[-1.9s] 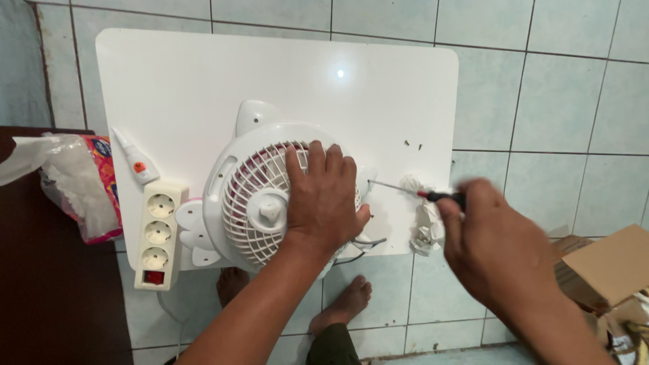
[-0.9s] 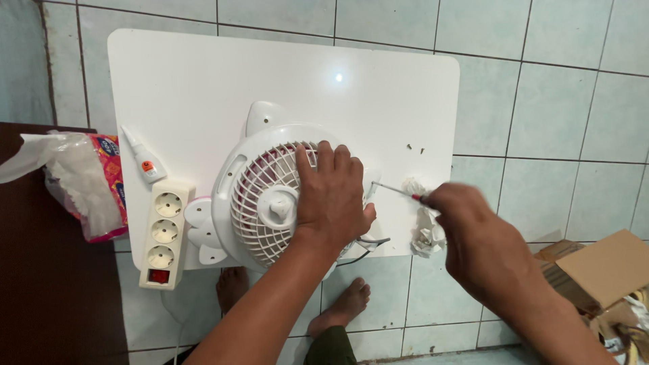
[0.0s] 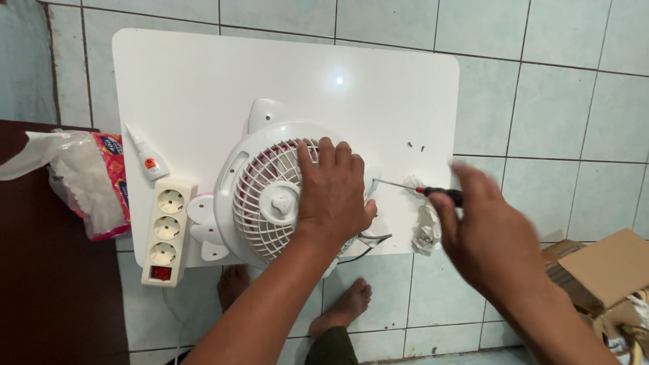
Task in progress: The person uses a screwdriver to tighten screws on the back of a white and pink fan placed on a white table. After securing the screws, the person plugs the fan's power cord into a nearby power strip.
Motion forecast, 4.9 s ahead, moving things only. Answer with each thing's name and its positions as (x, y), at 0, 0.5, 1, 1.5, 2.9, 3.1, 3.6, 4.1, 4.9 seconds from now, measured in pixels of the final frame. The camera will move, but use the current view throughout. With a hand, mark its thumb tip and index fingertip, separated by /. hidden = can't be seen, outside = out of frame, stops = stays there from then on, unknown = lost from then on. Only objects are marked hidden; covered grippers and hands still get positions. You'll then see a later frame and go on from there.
white and pink fan: (294, 198) (295, 196) (292, 196) (288, 191) (288, 193) (287, 194) (297, 207) (309, 187) (320, 171)
red and black screwdriver: (424, 191) (421, 195) (564, 156) (493, 156) (520, 281) (461, 325) (449, 332) (449, 341) (435, 320)
small dark screw: (423, 148) (423, 148) (423, 148) (423, 148) hidden (354, 269) (352, 276) (349, 278) (340, 257)
left hand: (369, 202)/(346, 160) (369, 202)/(346, 159) (369, 203)/(346, 160) (369, 197)/(347, 164) (362, 168)/(354, 151) (359, 173)/(355, 156) (259, 285)/(256, 282) (259, 245)/(257, 229) (277, 257)/(278, 236)
right hand: (438, 204)/(457, 210) (431, 196)/(437, 199) (569, 186)/(572, 200) (516, 155)/(524, 151) (566, 302)/(560, 286) (506, 350)/(503, 331) (493, 359)/(490, 339) outside/(490, 350) (477, 352)/(476, 330)

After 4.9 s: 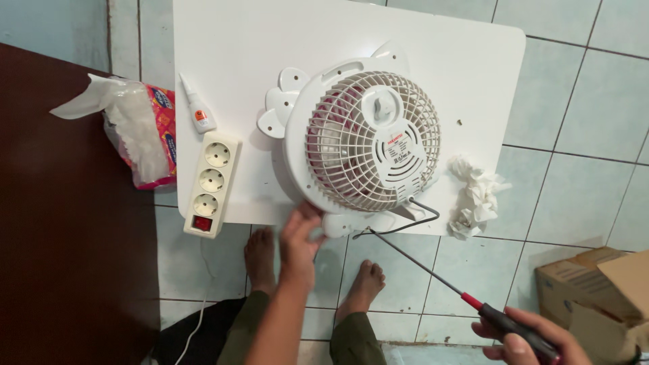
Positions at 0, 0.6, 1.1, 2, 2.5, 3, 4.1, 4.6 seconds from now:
red and black screwdriver: (467, 299) (434, 290) (429, 288) stops
small dark screw: (370, 230) (352, 229) stops
left hand: (313, 218)/(314, 199) (344, 238)/(335, 213) stops
right hand: (512, 333)/(510, 313) (470, 319)/(472, 300) (465, 319)/(467, 301) (464, 318)/(466, 300) (468, 318)/(469, 301) (467, 315)/(467, 299) stops

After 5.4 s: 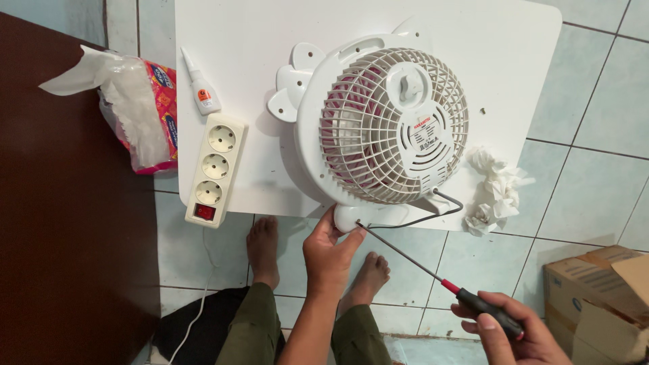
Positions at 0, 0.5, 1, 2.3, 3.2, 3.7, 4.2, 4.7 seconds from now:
white and pink fan: (383, 120) (383, 120) (383, 123) (382, 139) (385, 133) stops
red and black screwdriver: (446, 284) (447, 283) (423, 268) (402, 267) (379, 265) (382, 260) (379, 264) (376, 265)
left hand: (362, 230)/(347, 202) (352, 228)/(344, 203) (349, 225)/(342, 204) (345, 223)/(336, 202) (344, 222)/(357, 224) (356, 222)/(362, 224) stops
right hand: (486, 311)/(484, 295) (485, 313)/(484, 295) (451, 310)/(458, 285) (420, 296)/(441, 279) (385, 294)/(411, 278) (390, 307)/(416, 298) (387, 317)/(400, 293) (382, 312)/(396, 293)

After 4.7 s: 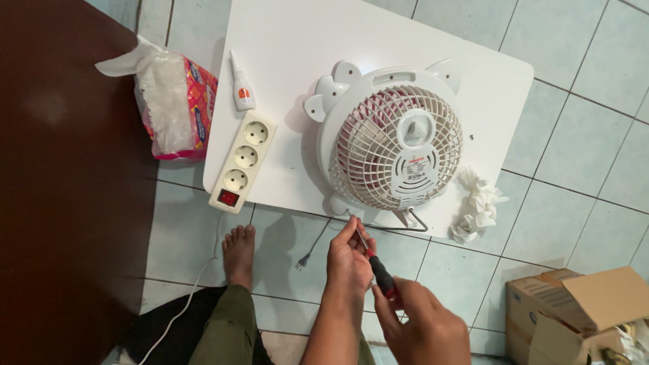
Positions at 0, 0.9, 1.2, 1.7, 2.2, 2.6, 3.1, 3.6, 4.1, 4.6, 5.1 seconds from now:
red and black screwdriver: (371, 254) (376, 248) (377, 247) (375, 248) (376, 248) (375, 247) (375, 248) (373, 253) (420, 299) (574, 168) (538, 119)
left hand: (351, 218)/(354, 222) (357, 219)/(362, 220) (358, 224)/(365, 226) (358, 222)/(364, 224) (357, 224)/(361, 224) (357, 221)/(362, 224) (357, 220)/(360, 225) (356, 221)/(357, 228) (399, 261)/(399, 268) (483, 236)/(483, 237) (447, 256)/(446, 256)
right hand: (377, 290)/(391, 273) (382, 279)/(401, 272) (385, 277)/(402, 270) (381, 285)/(403, 275) (381, 285)/(402, 273) (379, 282)/(401, 273) (379, 282)/(401, 278) (376, 276)/(401, 301) (425, 324)/(441, 307) (583, 173)/(596, 170) (541, 118)/(552, 112)

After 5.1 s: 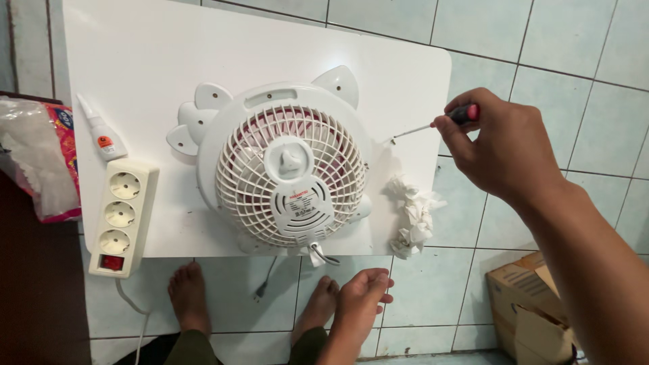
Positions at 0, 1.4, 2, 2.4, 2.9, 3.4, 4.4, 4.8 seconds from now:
white and pink fan: (283, 167) (283, 167) (278, 167) (280, 165) (272, 161) (271, 163) (261, 167) (259, 169)
red and black screwdriver: (437, 124) (300, 229) (340, 292) (320, 301) (273, 289) (256, 277) (276, 275) (288, 282)
small dark screw: (392, 141) (233, 169) (275, 217) (270, 214) (242, 199) (234, 195) (252, 204) (254, 207)
left hand: (384, 278)/(389, 276) (206, 190)/(206, 167) (241, 220)/(241, 198) (246, 215)/(246, 202) (241, 213)/(246, 203) (241, 214)/(246, 204) (221, 202)/(232, 192) (218, 203)/(224, 194)
right hand: (439, 123)/(452, 114) (329, 261)/(346, 232) (356, 326)/(370, 298) (328, 338)/(346, 310) (277, 329)/(291, 300) (262, 314)/(272, 284) (282, 310)/(297, 285) (295, 316)/(310, 290)

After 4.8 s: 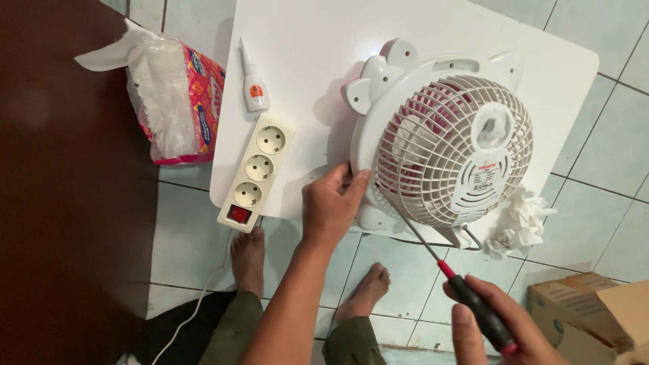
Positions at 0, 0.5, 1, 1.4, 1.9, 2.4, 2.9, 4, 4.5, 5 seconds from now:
red and black screwdriver: (444, 268) (438, 257) (438, 255) (433, 241) (433, 222) (427, 222) (428, 216) (421, 217) (408, 223) (403, 229)
right hand: (457, 304)/(471, 280) (453, 296)/(465, 272) (453, 290)/(466, 269) (445, 271)/(463, 252) (457, 260)/(497, 233) (456, 262)/(492, 244) (458, 259)/(489, 224) (439, 259)/(456, 218) (414, 259)/(450, 256) (413, 274)/(430, 246)

